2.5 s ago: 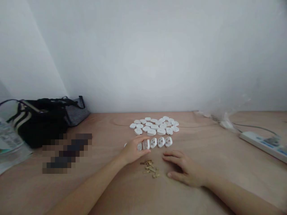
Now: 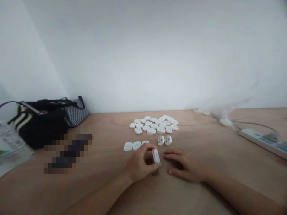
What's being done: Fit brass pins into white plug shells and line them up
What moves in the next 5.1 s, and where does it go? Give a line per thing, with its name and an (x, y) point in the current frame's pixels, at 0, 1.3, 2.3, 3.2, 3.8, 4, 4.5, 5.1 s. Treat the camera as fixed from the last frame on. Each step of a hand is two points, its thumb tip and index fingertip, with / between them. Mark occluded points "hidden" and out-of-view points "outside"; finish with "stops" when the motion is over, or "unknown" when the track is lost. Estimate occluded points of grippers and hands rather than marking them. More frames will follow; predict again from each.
white plug shell: (156, 156) (170, 150) (164, 156) (154, 143) stops
white plug shell: (161, 140) (161, 140) (161, 140) (160, 140) (168, 153) (167, 157) (167, 157) (164, 160)
left hand: (159, 164)/(156, 150) (143, 166)/(142, 162) (160, 171)/(154, 143) (153, 172)/(146, 145) (153, 172)/(147, 144) (154, 173)/(148, 144) (152, 171)/(152, 150) (152, 172)/(153, 151)
right hand: (171, 175)/(164, 156) (170, 148)/(167, 144) (168, 161)/(166, 150) (158, 148)/(155, 137) (166, 162)/(164, 150) (167, 171)/(164, 148) (170, 164)/(168, 152) (167, 170)/(159, 154)

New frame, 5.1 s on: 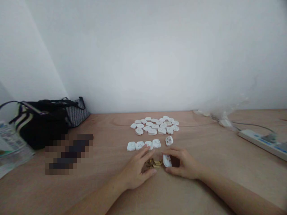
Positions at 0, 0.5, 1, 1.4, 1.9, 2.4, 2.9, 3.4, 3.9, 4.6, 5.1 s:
white plug shell: (167, 160) (173, 152) (167, 141) stops
white plug shell: (169, 140) (169, 140) (169, 140) (169, 140) (174, 140) (171, 162) (173, 156) (168, 159) (170, 156) (168, 156) (176, 145)
right hand: (169, 170)/(161, 154) (173, 160)/(169, 145) (168, 147)/(166, 137) (170, 148)/(168, 134) (174, 144)/(175, 137) (174, 174)/(166, 157) (174, 164)/(169, 150) (170, 169)/(166, 154) (171, 162)/(170, 151) (169, 165)/(168, 152) (175, 151)/(172, 141)

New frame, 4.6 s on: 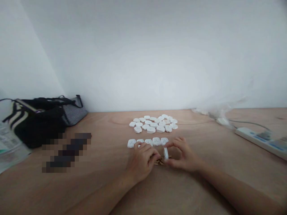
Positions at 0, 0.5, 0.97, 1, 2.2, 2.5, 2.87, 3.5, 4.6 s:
white plug shell: (166, 154) (174, 143) (174, 141) (174, 141) (177, 139) stops
white plug shell: (131, 143) (131, 143) (131, 143) (131, 143) (131, 143) (134, 142) (137, 140) (158, 154) (159, 156)
left hand: (160, 154)/(158, 159) (165, 160)/(163, 160) (149, 154)/(148, 141) (149, 155)/(148, 142) (149, 162)/(153, 147) (136, 146)/(137, 136) (139, 147)/(138, 133) (151, 162)/(152, 152) (152, 156)/(155, 159)
right hand: (167, 163)/(166, 150) (173, 149)/(170, 139) (176, 145)/(174, 136) (176, 146)/(173, 136) (171, 178)/(161, 151) (170, 175)/(161, 151) (166, 164)/(161, 149) (157, 165)/(155, 151) (159, 168)/(156, 154)

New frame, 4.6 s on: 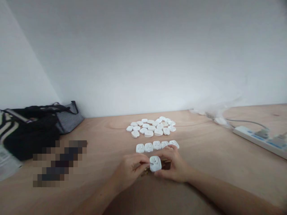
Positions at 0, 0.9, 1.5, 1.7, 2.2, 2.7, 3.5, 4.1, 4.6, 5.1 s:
left hand: (148, 164)/(151, 166) (142, 165)/(145, 162) (146, 174)/(144, 172) (148, 177)/(146, 177) (146, 160)/(151, 159) (150, 159)/(151, 158) (152, 159)/(153, 157) (158, 181)/(157, 155) (153, 172)/(155, 155) (154, 175)/(156, 159)
right hand: (156, 176)/(153, 161) (156, 173)/(154, 159) (157, 174)/(156, 159) (157, 174)/(155, 159) (157, 177)/(153, 159) (156, 178)/(152, 159) (155, 179)/(153, 159) (157, 181)/(154, 161) (168, 164)/(168, 162) (168, 161)/(164, 160)

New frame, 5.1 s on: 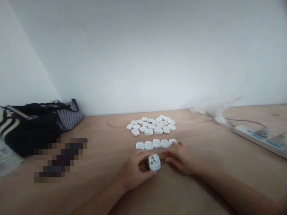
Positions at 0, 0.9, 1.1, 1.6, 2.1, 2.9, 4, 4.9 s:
white plug shell: (154, 162) (154, 162) (155, 163) (155, 160) (130, 146) stops
white plug shell: (140, 145) (140, 145) (140, 145) (140, 145) (140, 145) (140, 145) (161, 154) (162, 155)
left hand: (153, 172)/(156, 156) (156, 171)/(156, 159) (157, 171)/(157, 159) (155, 169)/(157, 153) (133, 152)/(134, 141) (138, 153)/(140, 136) (134, 148)/(136, 136) (133, 152)/(135, 141)
right hand: (168, 158)/(164, 158) (157, 162)/(159, 166) (157, 164)/(157, 165) (156, 158)/(152, 155) (159, 157)/(158, 151) (164, 153)/(163, 150) (163, 151)/(162, 155) (163, 153)/(162, 156)

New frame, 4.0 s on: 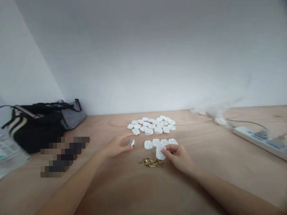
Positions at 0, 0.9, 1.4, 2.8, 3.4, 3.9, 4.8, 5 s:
white plug shell: (161, 153) (161, 154) (162, 153) (157, 158) (157, 158) (159, 156) (155, 163) (155, 161)
left hand: (134, 147)/(136, 135) (134, 150)/(136, 140) (142, 159)/(143, 158) (150, 159)/(155, 158) (145, 152)/(149, 152) (144, 155)/(147, 158) (153, 159)/(155, 159) (155, 165)/(155, 152)
right hand: (162, 150)/(161, 154) (162, 152)/(161, 154) (162, 151)/(162, 154) (158, 155)/(155, 154) (158, 155)/(155, 152) (159, 153)/(157, 152) (155, 160)/(151, 159) (157, 158)/(151, 156)

